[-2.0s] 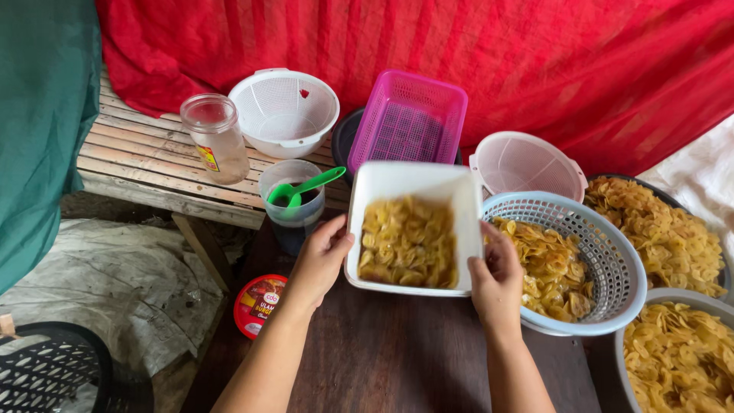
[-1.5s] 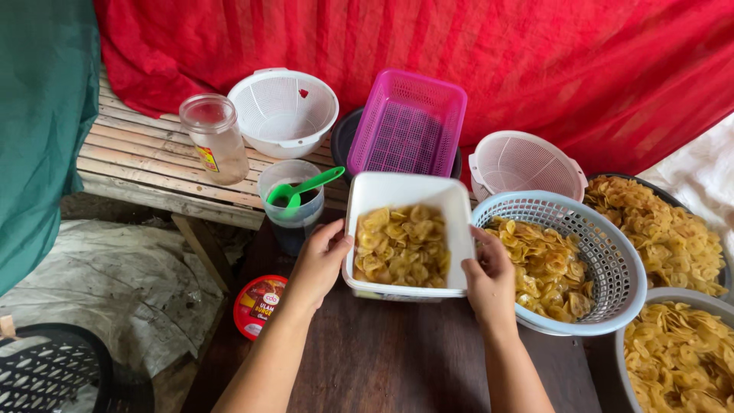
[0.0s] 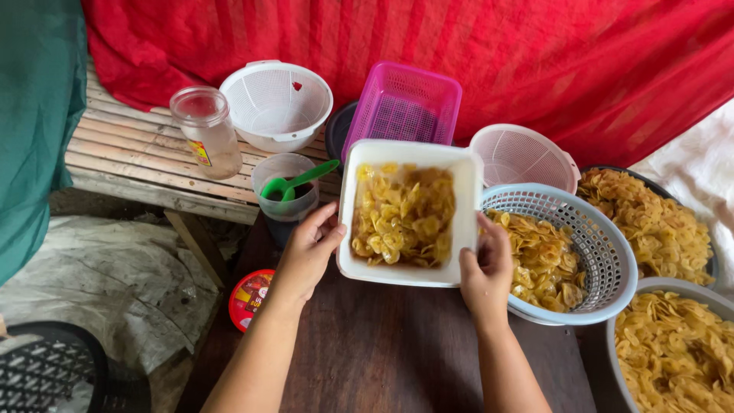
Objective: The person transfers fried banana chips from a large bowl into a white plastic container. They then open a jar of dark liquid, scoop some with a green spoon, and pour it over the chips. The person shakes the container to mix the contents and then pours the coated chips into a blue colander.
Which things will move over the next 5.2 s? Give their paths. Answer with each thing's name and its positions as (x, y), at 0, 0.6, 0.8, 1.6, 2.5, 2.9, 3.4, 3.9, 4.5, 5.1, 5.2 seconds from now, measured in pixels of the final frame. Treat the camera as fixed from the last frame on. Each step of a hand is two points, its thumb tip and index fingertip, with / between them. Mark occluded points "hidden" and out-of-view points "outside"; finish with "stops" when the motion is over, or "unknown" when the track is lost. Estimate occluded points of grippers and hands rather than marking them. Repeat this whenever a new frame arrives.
white square plastic container: (409, 213) (403, 228) (413, 215) (411, 212) (398, 238) (409, 218) (404, 230) (402, 236) (407, 220) (412, 213) (401, 228)

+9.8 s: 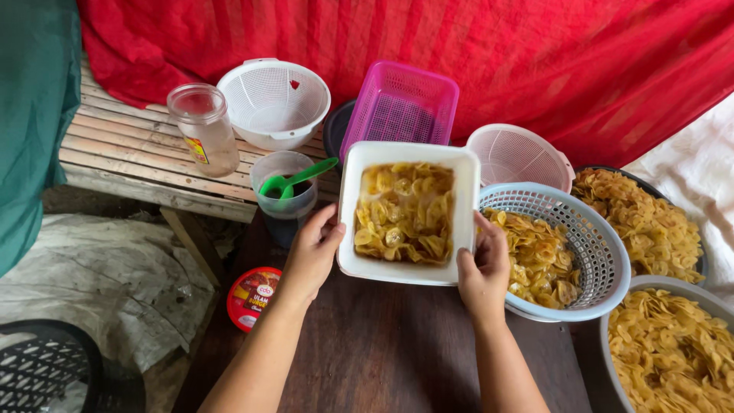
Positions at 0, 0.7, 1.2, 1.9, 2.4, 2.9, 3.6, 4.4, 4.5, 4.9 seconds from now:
white square plastic container: (408, 215) (404, 222) (397, 235) (406, 215) (405, 212) (400, 223) (394, 228) (402, 221) (399, 234) (406, 215)
right hand: (461, 254)/(471, 218) (458, 251)/(468, 215) (454, 253)/(461, 220) (458, 254)/(467, 220) (459, 248)/(471, 217) (455, 251)/(464, 216) (450, 258)/(456, 224) (456, 256)/(461, 223) (456, 253)/(461, 219) (458, 254)/(469, 218)

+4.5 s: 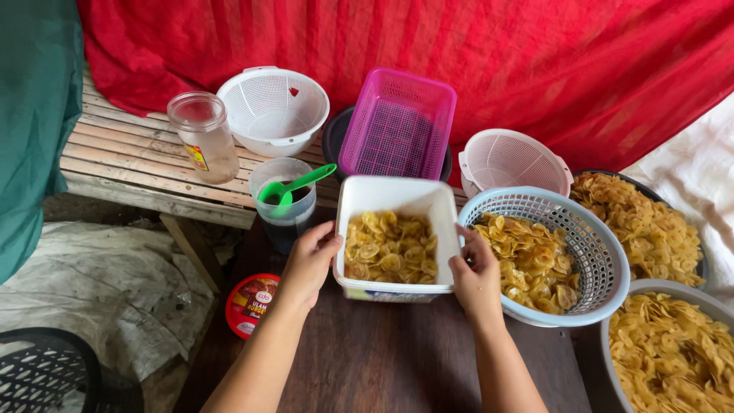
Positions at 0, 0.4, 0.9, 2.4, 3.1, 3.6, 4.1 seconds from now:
white square plastic container: (397, 239) (404, 219) (404, 221) (397, 240) (407, 219) (408, 220) (403, 229)

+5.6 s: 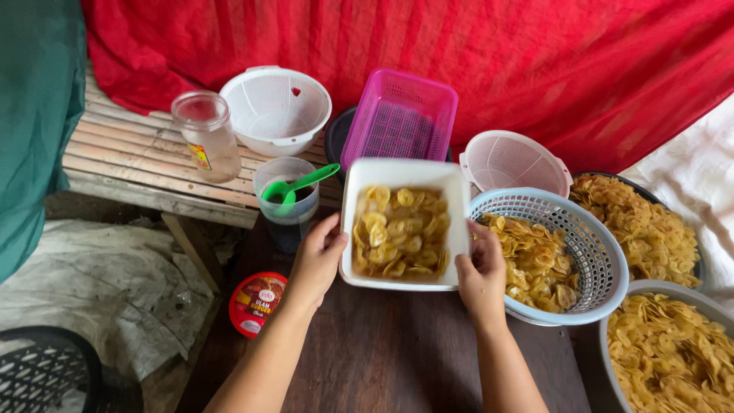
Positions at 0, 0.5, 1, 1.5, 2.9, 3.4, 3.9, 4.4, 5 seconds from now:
white square plastic container: (405, 225) (411, 218) (409, 224) (408, 236) (517, 136) (660, 185) (643, 179) (638, 203) (643, 204)
left hand: (349, 239)/(348, 223) (347, 235)/(346, 216) (349, 233)/(350, 215) (352, 237)/(353, 222) (442, 170)/(433, 135) (469, 235)/(455, 224) (468, 241)/(464, 227) (466, 243)/(467, 229) (469, 241)/(468, 232)
right hand: (459, 259)/(467, 227) (464, 256)/(474, 222) (463, 250)/(473, 216) (463, 256)/(471, 221) (562, 178)/(567, 156) (708, 224)/(722, 178) (665, 229)/(650, 193) (663, 242)/(644, 220) (661, 246)/(643, 226)

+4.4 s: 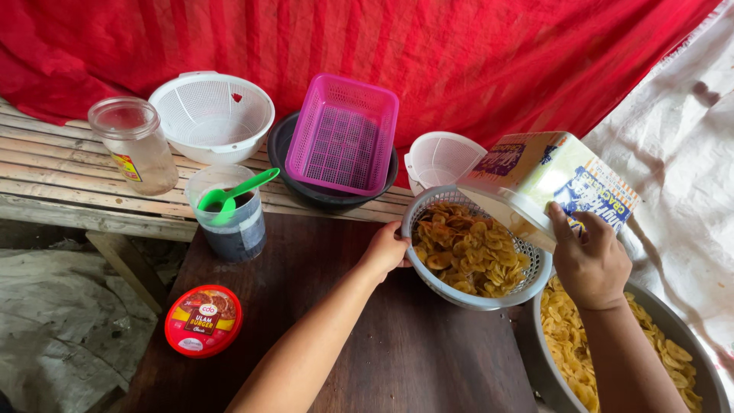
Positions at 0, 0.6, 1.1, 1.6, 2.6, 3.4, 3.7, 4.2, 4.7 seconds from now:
white square plastic container: (547, 190) (551, 191) (549, 193) (549, 193) (572, 166) (350, 261) stops
left hand: (410, 239)/(410, 225) (412, 237)/(411, 228) (412, 236)/(410, 227) (412, 236)/(410, 227) (387, 197)/(378, 186) (299, 255)/(293, 239) (304, 256)/(296, 238) (306, 256)/(299, 237) (302, 247)/(292, 230)
right hand: (569, 223)/(552, 205) (568, 228)/(552, 211) (568, 230)/(552, 212) (575, 233)/(554, 212) (603, 208)/(625, 172) (551, 253)/(568, 237) (540, 337)/(560, 312) (572, 350)/(619, 344) (553, 348)/(589, 340)

